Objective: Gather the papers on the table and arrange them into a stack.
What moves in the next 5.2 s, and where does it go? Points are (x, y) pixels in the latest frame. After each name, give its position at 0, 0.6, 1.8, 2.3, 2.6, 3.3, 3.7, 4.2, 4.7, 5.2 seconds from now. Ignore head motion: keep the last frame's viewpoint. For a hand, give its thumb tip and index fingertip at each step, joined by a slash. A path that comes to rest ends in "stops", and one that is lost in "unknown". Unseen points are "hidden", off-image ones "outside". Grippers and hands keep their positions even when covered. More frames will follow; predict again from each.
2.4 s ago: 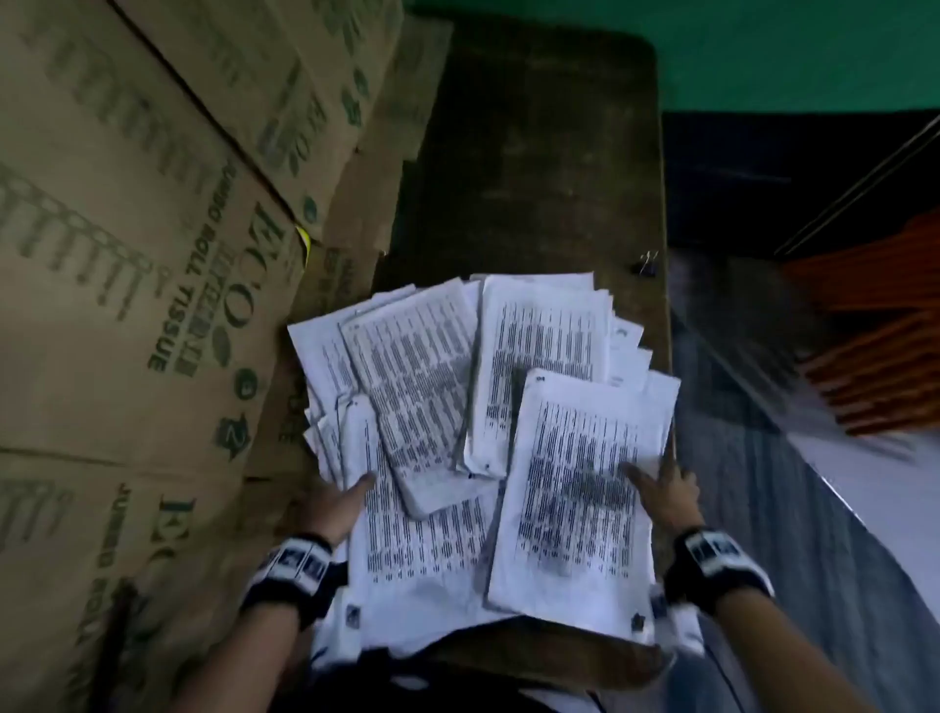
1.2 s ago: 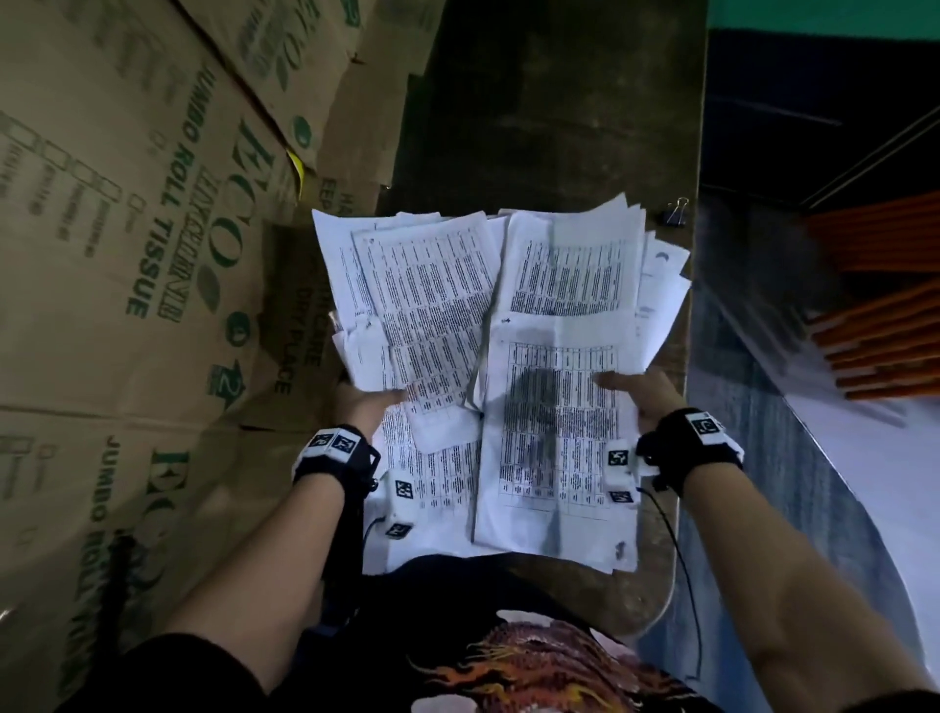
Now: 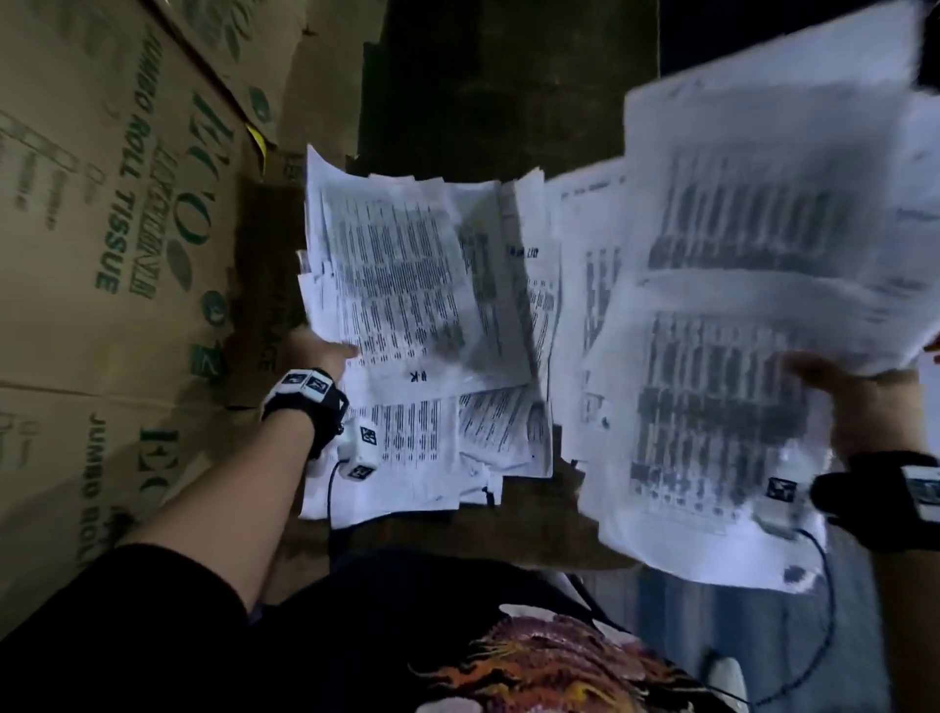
stack of printed white papers: (455, 350) (478, 357) (476, 360) (488, 330) (537, 157) (583, 142) (570, 145) (556, 150) (549, 138) (543, 128)
left hand: (361, 345)/(314, 339) (398, 333)/(381, 346) (403, 352)/(382, 357) (436, 338)/(392, 333) (442, 250)/(409, 228) (445, 261)/(410, 231) (461, 274)/(425, 249) (441, 273)/(409, 236) (432, 254)/(396, 227) (438, 251)/(410, 219)
right hand: (788, 357)/(800, 344) (555, 341)/(580, 332) (550, 358)/(585, 352) (540, 342)/(576, 338) (628, 236)/(651, 222) (623, 262)/(640, 261) (599, 277)/(614, 255) (608, 281)/(608, 260) (598, 294)/(607, 288) (586, 287)/(594, 277)

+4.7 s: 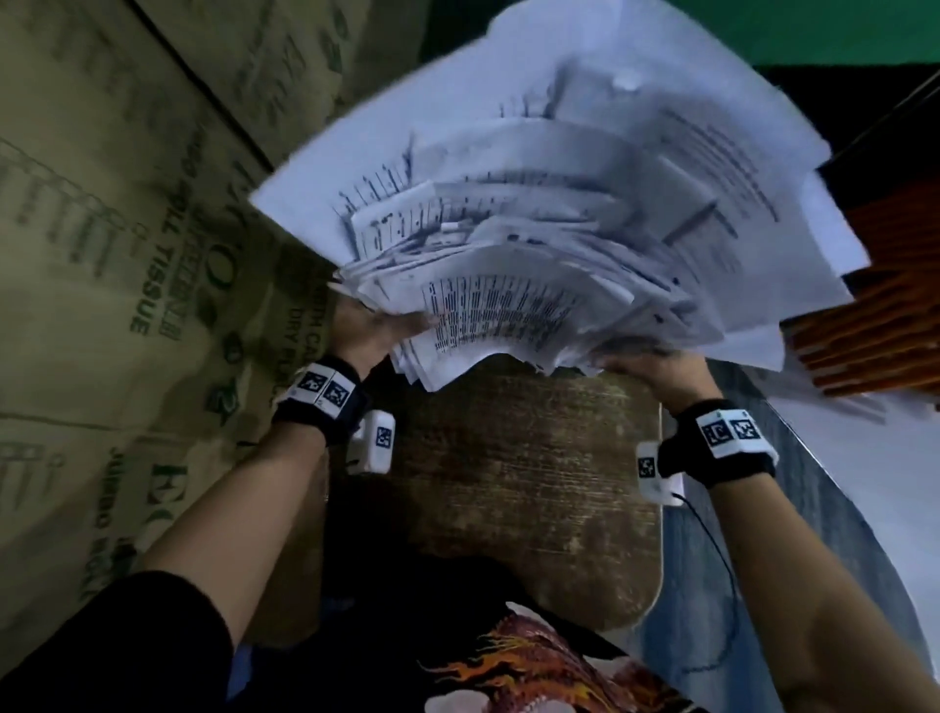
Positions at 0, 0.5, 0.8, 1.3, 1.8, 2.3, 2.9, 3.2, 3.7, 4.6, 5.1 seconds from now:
stack of printed white papers: (546, 213) (541, 203) (536, 189) (539, 197) (538, 238) (534, 208) (538, 217) (528, 201) (476, 404) (479, 368) (527, 192)
left hand: (436, 310)/(405, 283) (443, 307)/(419, 276) (446, 284)/(417, 262) (452, 296)/(427, 273) (444, 306)/(412, 286) (461, 275)/(421, 254) (450, 300)/(426, 266) (466, 271)/(440, 229) (430, 383)/(406, 378) (437, 416)/(423, 404) (443, 295)/(411, 275)
right hand: (590, 354)/(600, 347) (579, 346)/(588, 336) (591, 304)/(594, 303) (585, 321)/(600, 293) (594, 335)/(609, 306) (564, 303)/(584, 269) (575, 320)/(592, 303) (573, 280)/(592, 254) (542, 402)/(561, 393) (540, 402)/(578, 363) (597, 299)/(608, 301)

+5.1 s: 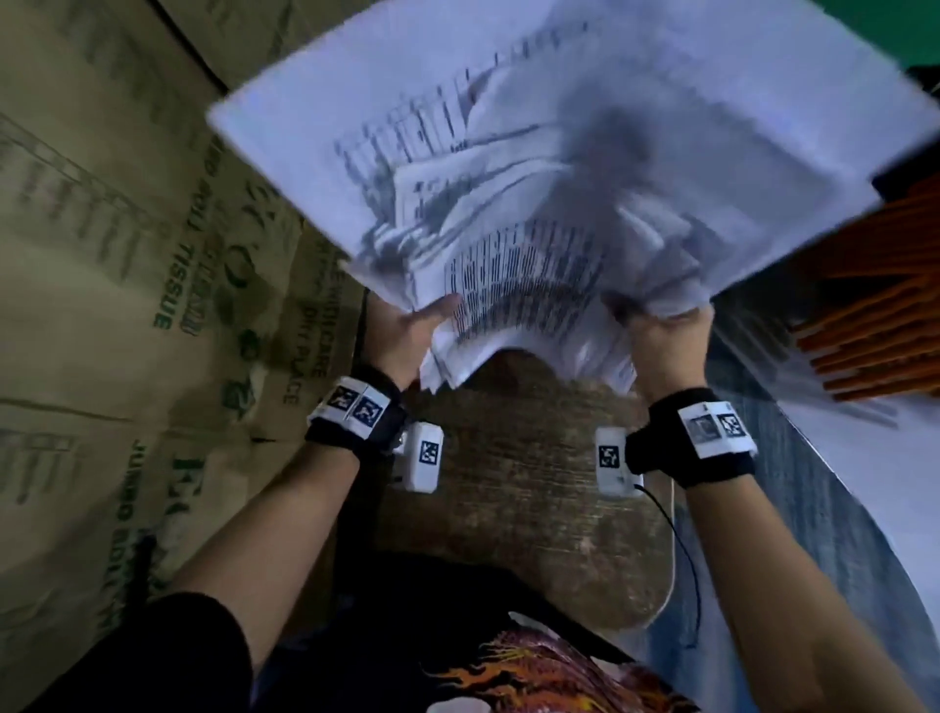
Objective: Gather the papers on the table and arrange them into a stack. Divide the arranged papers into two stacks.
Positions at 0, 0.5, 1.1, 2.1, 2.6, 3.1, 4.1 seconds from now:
stack of printed white papers: (543, 191) (571, 279) (575, 234) (517, 338) (508, 429) (516, 430) (515, 428)
left hand: (459, 293)/(427, 273) (441, 309)/(426, 290) (474, 293)/(457, 254) (419, 323)/(416, 314) (418, 372)/(400, 364) (418, 387)/(384, 363) (417, 383)/(388, 359)
right hand: (611, 297)/(623, 299) (600, 337)/(619, 287) (616, 298)/(634, 260) (578, 320)/(589, 311) (503, 364)/(509, 340) (471, 406)/(413, 366) (476, 394)/(447, 383)

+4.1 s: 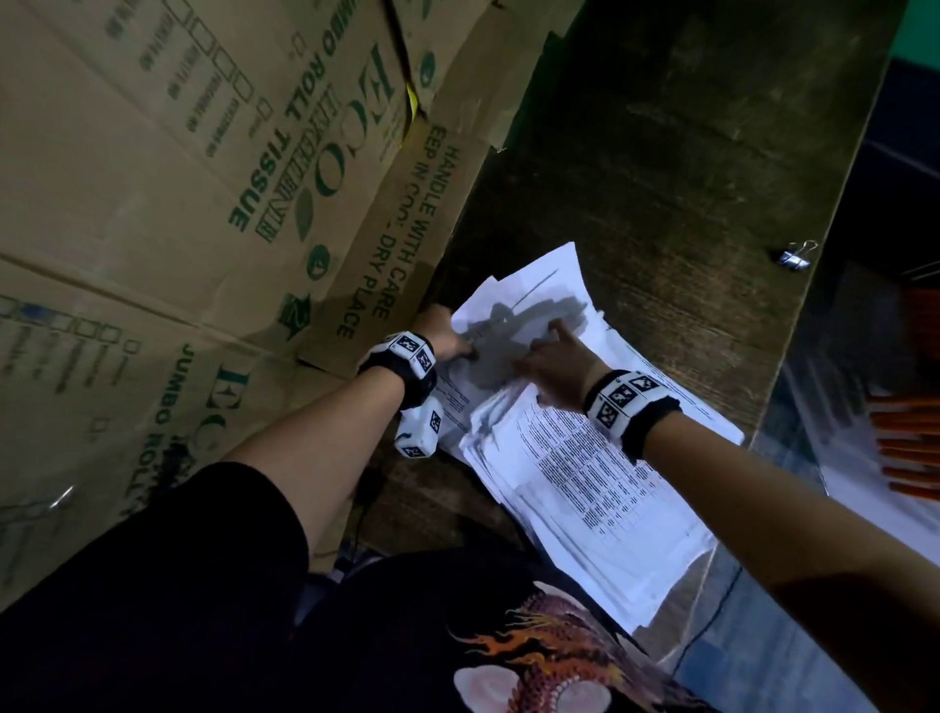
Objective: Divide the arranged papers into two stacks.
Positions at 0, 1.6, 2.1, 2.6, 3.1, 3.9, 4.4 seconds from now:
stack of printed white papers: (573, 438) (575, 413) (593, 446) (613, 151) (620, 386) (636, 406) (620, 416)
left hand: (482, 356)/(456, 318) (478, 288)/(462, 251) (423, 54)/(378, 44) (434, 66)/(386, 43) (498, 330)/(486, 316) (487, 319)/(499, 311) (512, 347)/(494, 328)
right hand: (542, 389)/(514, 365) (544, 377)/(536, 391) (528, 373)/(497, 335) (749, 293)/(739, 262) (733, 465)/(721, 439) (726, 468)/(738, 451) (705, 463)/(714, 450)

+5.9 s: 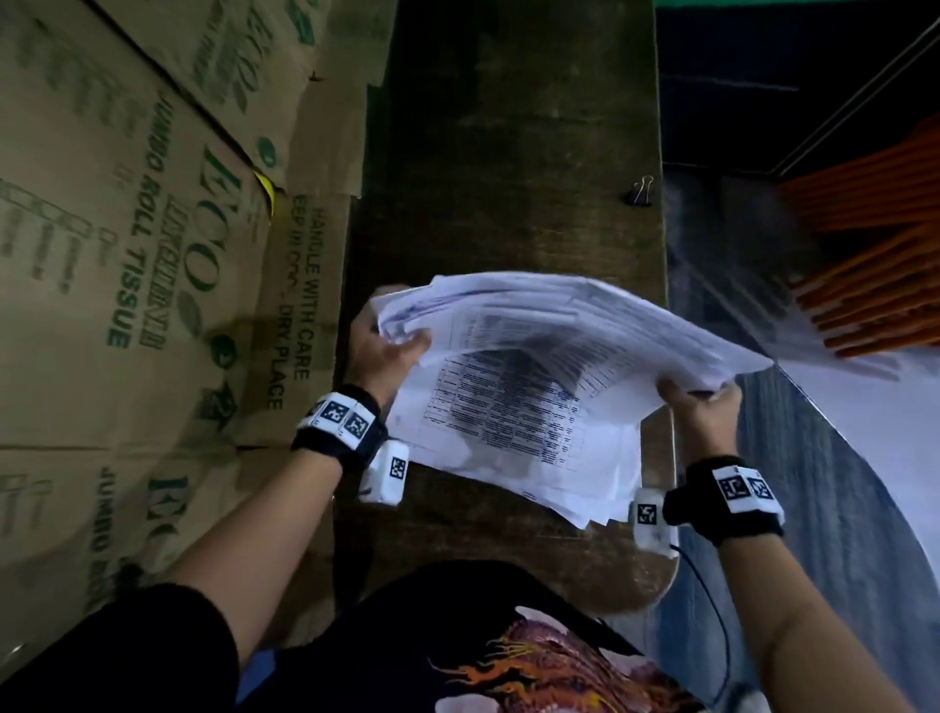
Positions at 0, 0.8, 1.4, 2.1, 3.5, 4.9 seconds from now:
stack of printed white papers: (536, 368) (533, 371) (515, 406) (510, 404) (556, 339) (540, 312)
left hand: (427, 331)/(415, 299) (451, 343)/(436, 314) (418, 357)/(409, 322) (493, 431)/(469, 435) (472, 372)/(478, 312) (491, 318)/(463, 280)
right hand: (653, 377)/(678, 363) (636, 391)/(644, 361) (628, 450)/(648, 416) (522, 339)/(548, 330) (606, 375)/(635, 309) (610, 316)/(623, 283)

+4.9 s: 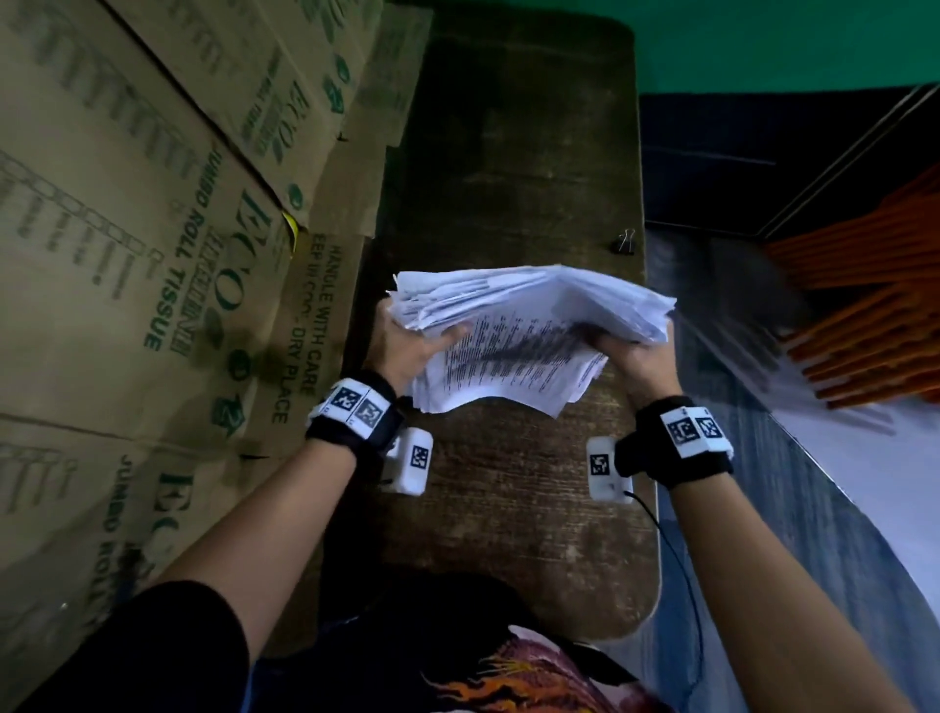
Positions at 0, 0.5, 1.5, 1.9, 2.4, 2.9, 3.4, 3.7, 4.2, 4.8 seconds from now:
stack of printed white papers: (521, 331) (531, 343) (498, 370) (488, 347) (483, 344) (428, 396) (489, 426) (507, 440) (515, 347) (501, 366)
left hand: (477, 331)/(456, 302) (473, 366)/(455, 340) (455, 337)/(448, 324) (386, 331)/(374, 307) (385, 327)/(373, 311) (342, 388)/(335, 390) (406, 407)/(406, 411) (435, 422)/(413, 407) (425, 354)/(403, 333) (397, 379)/(388, 343)
right hand: (584, 338)/(593, 307) (599, 356)/(610, 328) (541, 343)/(552, 335) (614, 378)/(615, 342) (588, 372)/(594, 352) (636, 399)/(637, 397) (601, 424)/(595, 428) (575, 438)/(585, 429) (602, 370)/(614, 348) (616, 385)/(631, 344)

